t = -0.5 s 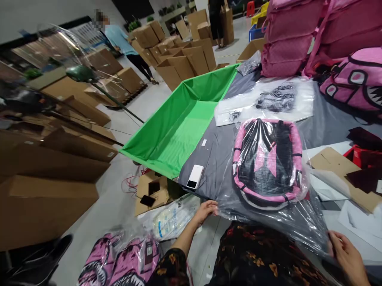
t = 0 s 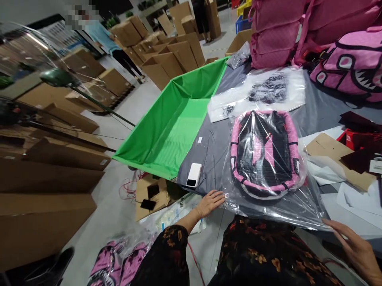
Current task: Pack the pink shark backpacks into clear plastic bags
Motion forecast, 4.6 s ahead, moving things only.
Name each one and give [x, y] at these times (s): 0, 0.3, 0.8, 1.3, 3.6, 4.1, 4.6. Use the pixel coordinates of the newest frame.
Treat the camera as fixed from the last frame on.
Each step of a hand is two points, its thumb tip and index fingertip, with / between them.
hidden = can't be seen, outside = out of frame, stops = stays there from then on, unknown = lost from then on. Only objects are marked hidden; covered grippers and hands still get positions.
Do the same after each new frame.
clear plastic bag: [269, 171] [268, 168] [269, 166] [270, 164] [268, 163] [269, 164] [268, 160]
left hand: [219, 205]/[226, 201] [225, 207]/[229, 204] [218, 184]/[222, 190] [265, 200]/[261, 189] [268, 192]/[257, 190] [266, 191]/[256, 188] [261, 188]/[258, 186]
right hand: [332, 231]/[323, 224] [331, 225]/[329, 222] [331, 207]/[327, 209] [326, 198]/[322, 203] unknown

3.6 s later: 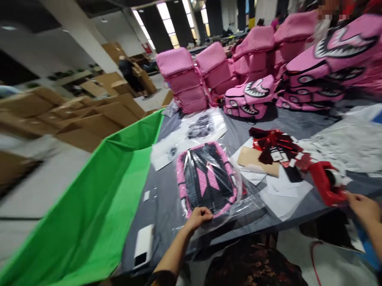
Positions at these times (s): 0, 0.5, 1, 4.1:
left hand: [218, 215]/[212, 218] [219, 214]/[212, 216] [218, 213]/[215, 212] [201, 214]/[202, 215]

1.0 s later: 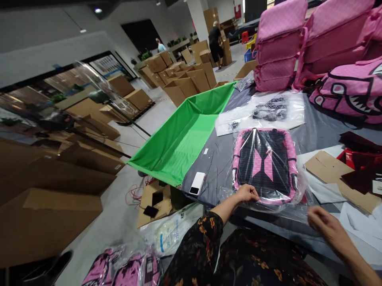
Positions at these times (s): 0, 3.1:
left hand: [259, 201]/[257, 198] [243, 191]/[243, 193]
right hand: [307, 211]/[309, 221] [275, 198]/[277, 204]

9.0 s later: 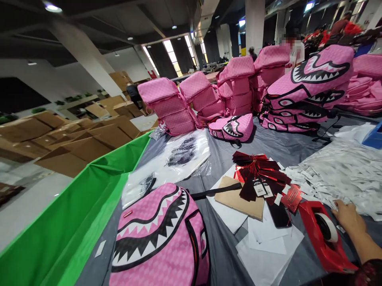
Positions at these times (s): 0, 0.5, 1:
pink shark backpack: hidden [160, 261] [134, 285]

